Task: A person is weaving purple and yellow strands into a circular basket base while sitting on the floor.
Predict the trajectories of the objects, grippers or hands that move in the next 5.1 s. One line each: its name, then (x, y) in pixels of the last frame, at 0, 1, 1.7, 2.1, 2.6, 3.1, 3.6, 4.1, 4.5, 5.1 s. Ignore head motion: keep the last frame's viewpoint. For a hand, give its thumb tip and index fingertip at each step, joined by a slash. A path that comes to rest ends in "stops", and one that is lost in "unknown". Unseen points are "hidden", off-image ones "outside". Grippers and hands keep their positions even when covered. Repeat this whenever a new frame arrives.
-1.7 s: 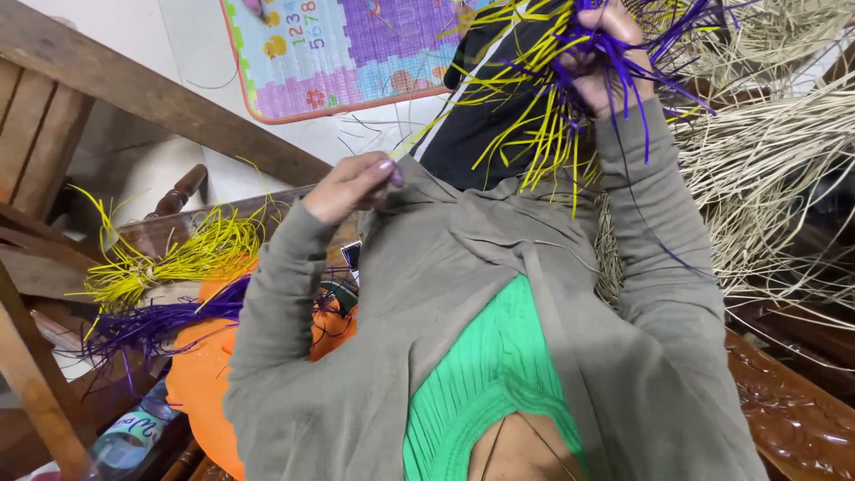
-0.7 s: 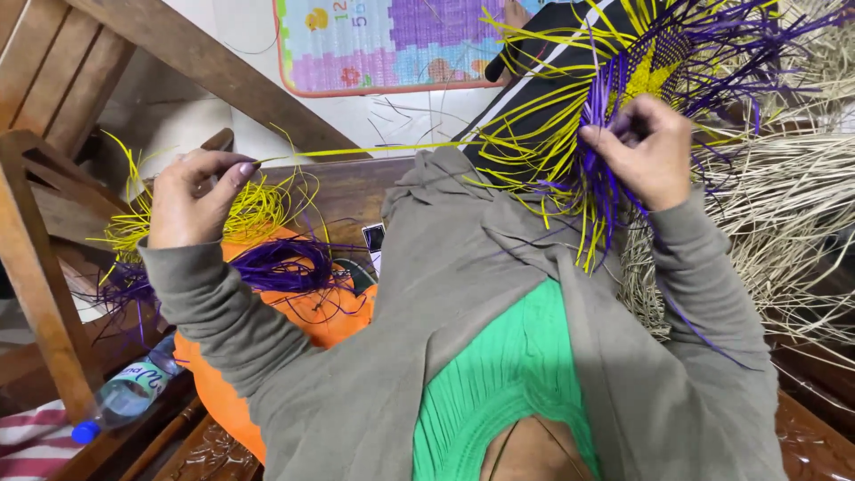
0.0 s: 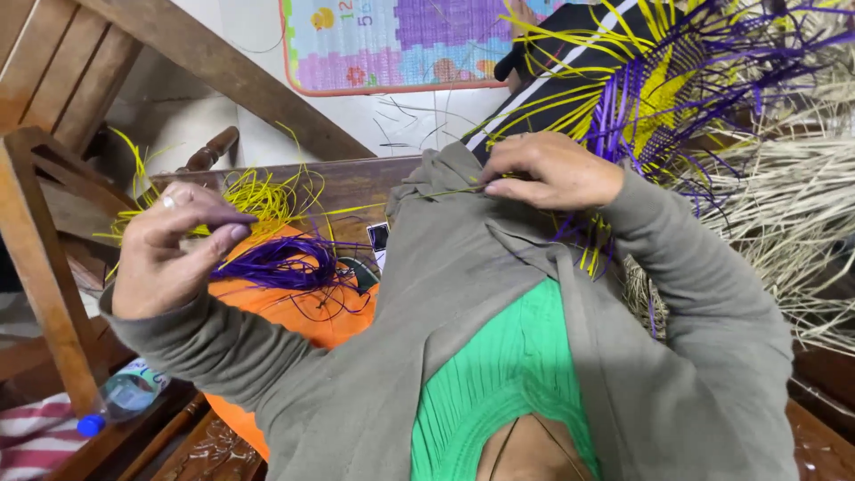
purple and yellow woven basket base: (661, 96) (661, 96) (661, 96) (661, 96) (661, 96) (667, 88) (665, 97) (669, 90) (668, 87) (675, 86)
single yellow strand: (367, 206) (441, 175) (458, 195) (532, 175) (617, 56) (623, 107) (566, 103) (580, 77) (588, 107) (611, 124)
left hand: (245, 237)/(246, 223) (403, 172)/(396, 144) (458, 202)/(449, 203) (410, 115)/(420, 106) (524, 66)/(540, 53) (605, 116)/(608, 115) (478, 111)/(480, 104) (518, 84)/(524, 89) (558, 106)/(559, 98) (591, 130)/(597, 129)
right hand: (495, 192)/(488, 183) (478, 178)/(481, 181) (468, 207)/(469, 206) (555, 205)/(554, 161) (717, 95)/(680, 80) (654, 107)/(648, 93) (672, 94)/(672, 94) (680, 94)/(665, 106) (629, 129)/(616, 134) (631, 132)/(630, 130)

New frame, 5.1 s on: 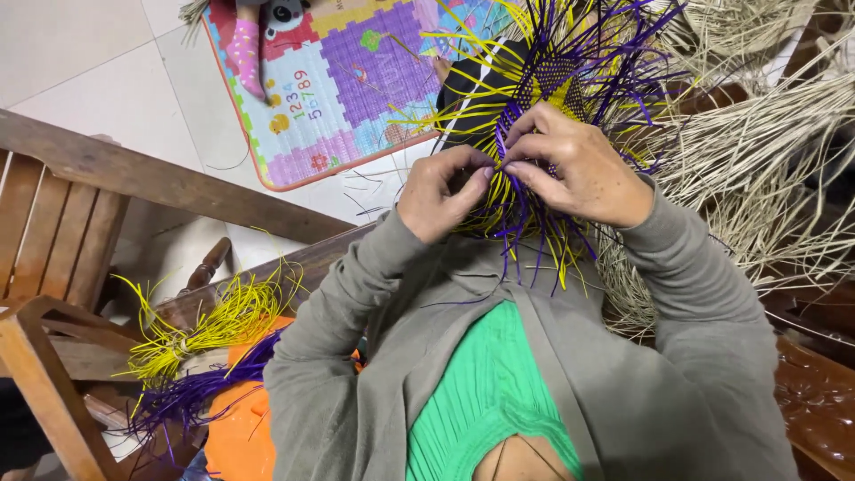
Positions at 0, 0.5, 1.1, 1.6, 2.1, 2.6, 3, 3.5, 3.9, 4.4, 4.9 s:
purple and yellow woven basket base: (550, 118) (553, 115) (547, 120) (556, 122) (554, 118) (540, 110) (520, 128) (520, 133) (513, 135) stops
single yellow strand: (497, 166) (504, 171) (449, 162) (502, 141) hidden hidden hidden hidden hidden hidden hidden
left hand: (483, 175)/(490, 172) (495, 177)/(493, 175) (433, 175)/(435, 175) (492, 147)/(490, 144) (495, 109)/(488, 106) (477, 122)/(469, 123) (459, 172)/(459, 171) (367, 216)/(368, 217) (313, 175)/(314, 164) (453, 158)/(448, 161) (457, 158)/(453, 161)
right hand: (513, 169)/(513, 167) (518, 168)/(526, 167) (637, 89)/(638, 93) (530, 134)/(521, 122) (533, 114)/(528, 104) (508, 113)/(508, 107) (480, 154)/(480, 145) (483, 152)/(484, 146) (478, 150)/(478, 143) stops

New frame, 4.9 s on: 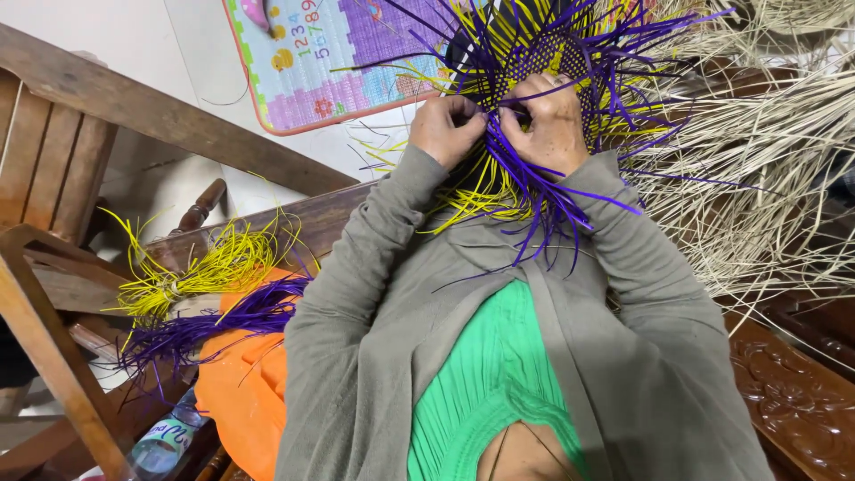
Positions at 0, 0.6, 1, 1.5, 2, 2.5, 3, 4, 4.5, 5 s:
right hand: (503, 111)/(510, 106) (495, 127)/(488, 97) (609, 52)/outside (665, 34)/(683, 11) (593, 124)/(599, 107) (500, 113)/(496, 102) (500, 115)/(497, 101) (502, 107)/(495, 87) (502, 119)/(502, 106) (506, 102)/(501, 95)

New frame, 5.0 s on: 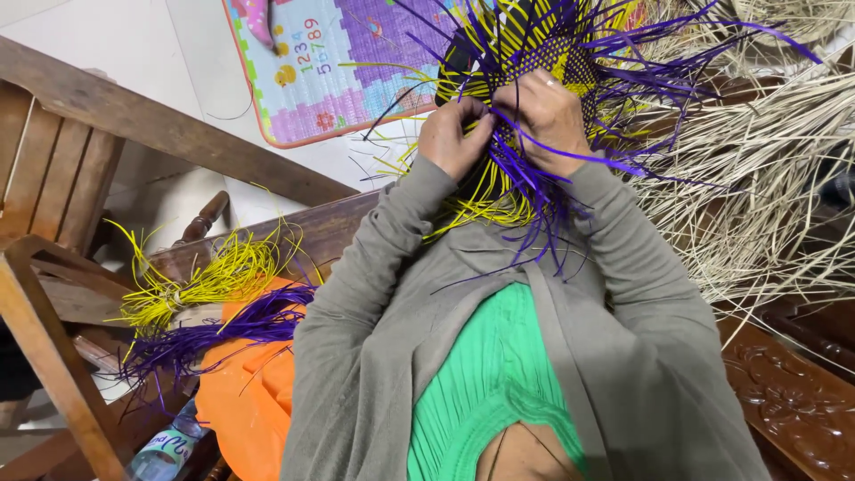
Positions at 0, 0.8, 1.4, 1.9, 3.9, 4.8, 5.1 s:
right hand: (506, 108)/(501, 101) (499, 149)/(508, 156) (525, 200)/(523, 219) outside/(838, 335) (490, 160)/(492, 138) (493, 159)/(496, 143) (491, 158)/(497, 146)

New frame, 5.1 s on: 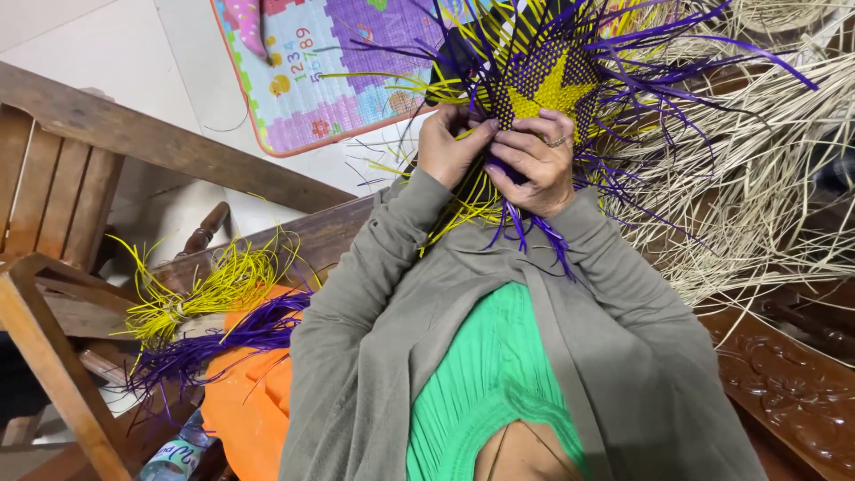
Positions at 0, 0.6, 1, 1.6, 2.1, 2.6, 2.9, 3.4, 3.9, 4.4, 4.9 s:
left hand: (496, 126)/(481, 118) (484, 133)/(484, 119) (487, 124)/(480, 127) (485, 127)/(469, 134) (467, 119)/(465, 122) (475, 118)/(474, 126) (474, 119)/(477, 126) (473, 122)/(479, 126) (474, 115)/(482, 123) (482, 118)/(478, 127) (476, 119)/(479, 115)
right hand: (483, 161)/(488, 149) (496, 127)/(487, 112) (506, 126)/(507, 121) (410, 207)/(413, 199) (495, 134)/(499, 113) (512, 102)/(519, 104) (494, 117)/(490, 112) (487, 108)/(488, 101) (502, 132)/(495, 128) (483, 96)/(481, 92) (496, 107)/(490, 96)

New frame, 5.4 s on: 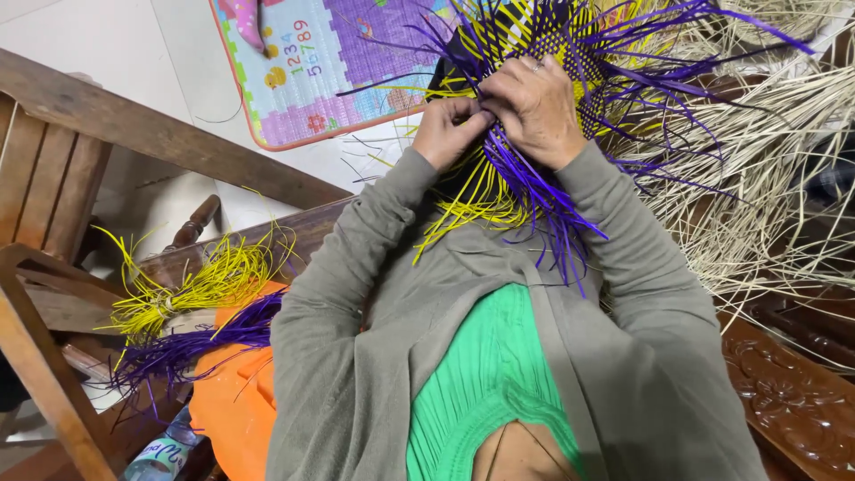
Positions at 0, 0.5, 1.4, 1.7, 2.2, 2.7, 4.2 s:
right hand: (487, 102)/(489, 93) (518, 128)/(521, 105) (493, 98)/(507, 97) (516, 116)/(517, 102) (507, 108)/(508, 98) (505, 152)/(507, 132) (507, 121)/(496, 114)

